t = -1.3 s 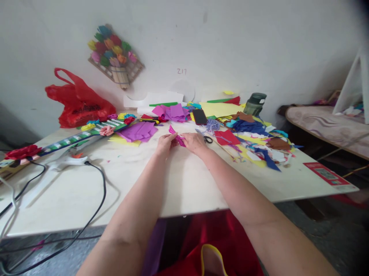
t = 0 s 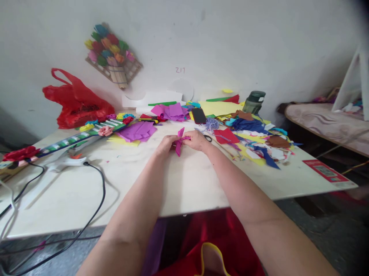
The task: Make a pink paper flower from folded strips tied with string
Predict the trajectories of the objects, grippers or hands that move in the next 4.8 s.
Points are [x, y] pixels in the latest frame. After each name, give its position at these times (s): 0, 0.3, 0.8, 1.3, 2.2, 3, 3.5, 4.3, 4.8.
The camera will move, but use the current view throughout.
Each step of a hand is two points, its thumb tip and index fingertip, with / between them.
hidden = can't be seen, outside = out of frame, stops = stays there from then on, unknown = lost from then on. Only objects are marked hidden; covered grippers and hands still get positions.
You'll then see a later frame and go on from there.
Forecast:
left hand: [180, 138]/[182, 141] [184, 143]/[185, 141] [184, 139]/[182, 141] [185, 138]/[183, 141] [187, 138]/[183, 143] [186, 141]/[185, 142] [186, 142]/[184, 143] [188, 141]/[186, 143] [188, 140]/[186, 140]
right hand: [183, 140]/[181, 141] [185, 139]/[182, 140] [181, 137]/[181, 135] [184, 134]/[183, 135] [184, 132]/[186, 135] [181, 136]/[182, 135] [182, 136]/[183, 137] stops

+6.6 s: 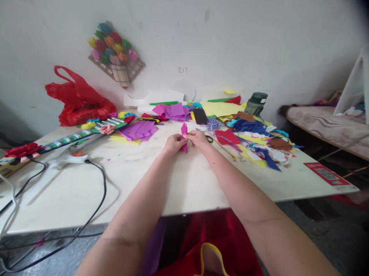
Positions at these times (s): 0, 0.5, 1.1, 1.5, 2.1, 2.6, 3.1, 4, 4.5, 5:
pink folded paper flower: [184, 137] [181, 135] [179, 135] stops
left hand: [188, 140]/[185, 142] [183, 138]/[182, 138] [182, 134]/[178, 137] [181, 135]/[179, 136] [181, 135]/[179, 136] [184, 136]/[180, 136] [183, 135]/[177, 135] [183, 135]/[178, 135] [183, 134]/[177, 140] [179, 134]/[176, 137]

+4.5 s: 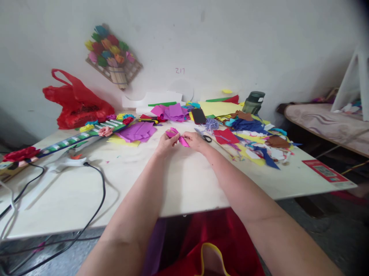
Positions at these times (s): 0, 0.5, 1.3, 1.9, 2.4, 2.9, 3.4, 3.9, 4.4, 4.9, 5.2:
left hand: [181, 135]/[175, 141] [177, 135]/[174, 138] [184, 137]/[182, 139] [180, 138]/[181, 137] [177, 137]/[179, 136] stops

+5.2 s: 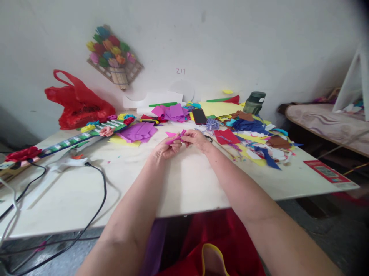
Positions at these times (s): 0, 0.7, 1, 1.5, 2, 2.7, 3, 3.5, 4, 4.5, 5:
right hand: [181, 138]/[184, 140] [180, 136]/[184, 139] [179, 137]/[182, 139] [183, 130]/[185, 138] [184, 130]/[186, 137] [183, 131]/[186, 136] [183, 131]/[188, 137] [182, 132]/[186, 133] stops

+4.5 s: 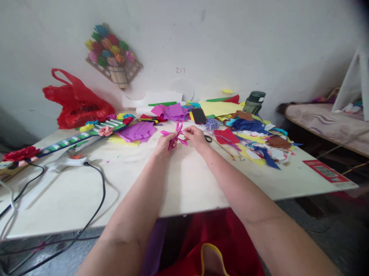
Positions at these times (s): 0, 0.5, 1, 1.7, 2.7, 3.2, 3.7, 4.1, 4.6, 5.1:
right hand: [182, 132]/[184, 132] [183, 132]/[185, 132] [183, 134]/[180, 133] [183, 135]/[181, 136] [181, 137]/[180, 137] stops

